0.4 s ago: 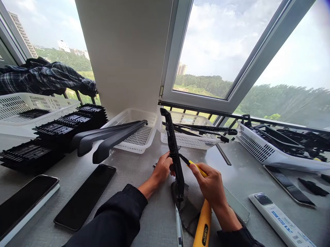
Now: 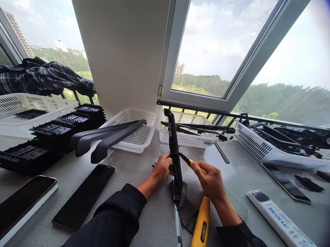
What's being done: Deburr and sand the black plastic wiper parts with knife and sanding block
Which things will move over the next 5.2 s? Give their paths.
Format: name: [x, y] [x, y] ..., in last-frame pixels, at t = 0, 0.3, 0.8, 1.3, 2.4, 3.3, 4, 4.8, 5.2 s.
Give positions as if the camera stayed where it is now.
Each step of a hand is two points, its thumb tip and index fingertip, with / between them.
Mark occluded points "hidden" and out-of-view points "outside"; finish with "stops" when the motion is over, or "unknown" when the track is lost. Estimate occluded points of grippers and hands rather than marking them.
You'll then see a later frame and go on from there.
long black plastic wiper part: [174, 154] [172, 158] [168, 166] hidden [168, 169] [176, 166] [169, 170] [169, 170] [169, 173]
yellow utility knife: [195, 165] [190, 169] [188, 174] [193, 167] [189, 168] [191, 164] stops
right hand: [192, 162]/[192, 172] [187, 166]/[192, 179] [183, 170]/[190, 183] [190, 163]/[196, 178] [185, 165]/[194, 180] [189, 161]/[194, 176] stops

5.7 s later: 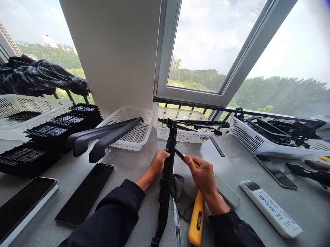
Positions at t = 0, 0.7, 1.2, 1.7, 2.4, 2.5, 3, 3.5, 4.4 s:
long black plastic wiper part: [167, 175] [167, 180] stops
left hand: [171, 154]/[169, 158] [173, 157]/[170, 161] [173, 158]/[169, 161] stops

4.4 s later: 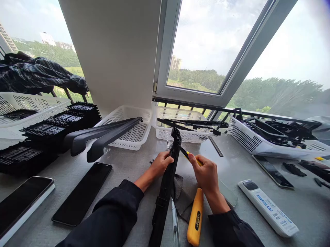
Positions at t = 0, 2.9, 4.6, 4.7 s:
long black plastic wiper part: [167, 182] [167, 185] [164, 191] [164, 191]
yellow utility knife: [191, 157] [183, 157] [178, 169] [178, 169]
left hand: [174, 159]/[172, 161] [170, 146]/[168, 155] [170, 150]/[167, 156] [170, 150]/[167, 156]
right hand: [188, 154]/[192, 167] [183, 156]/[182, 165] [168, 169]/[172, 168] [168, 168]/[172, 169]

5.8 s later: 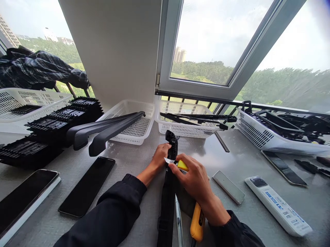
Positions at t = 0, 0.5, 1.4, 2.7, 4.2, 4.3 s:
long black plastic wiper part: [169, 187] [169, 187] [171, 187] [176, 186] [168, 186] [167, 186]
left hand: [170, 145]/[169, 151] [170, 145]/[168, 152] [172, 144]/[168, 151] [170, 143]/[168, 151] [175, 140]/[176, 152] [176, 140]/[175, 152]
right hand: [170, 163]/[175, 164] [170, 164]/[175, 164] [172, 163]/[177, 164] [172, 162]/[178, 164] [173, 163]/[175, 156] [172, 163]/[175, 157]

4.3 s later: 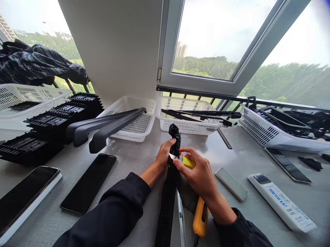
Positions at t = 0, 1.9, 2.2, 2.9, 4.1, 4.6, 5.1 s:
yellow utility knife: [187, 162] [185, 162] [185, 162] [189, 160] [188, 165] [203, 159] [194, 158]
right hand: [175, 159]/[177, 154] [173, 160]/[175, 154] [173, 160]/[174, 154] [179, 157]/[176, 153] [179, 163]/[179, 165] [193, 153]/[192, 161] [183, 153]/[187, 154]

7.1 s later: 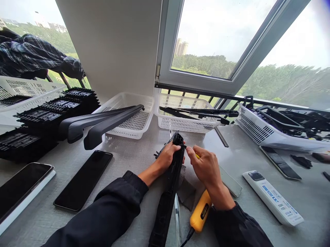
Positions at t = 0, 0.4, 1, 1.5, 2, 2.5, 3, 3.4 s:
left hand: [181, 146]/[185, 143] [180, 146]/[185, 142] [182, 145]/[186, 141] [184, 146]/[187, 142] [188, 153]/[189, 153] stops

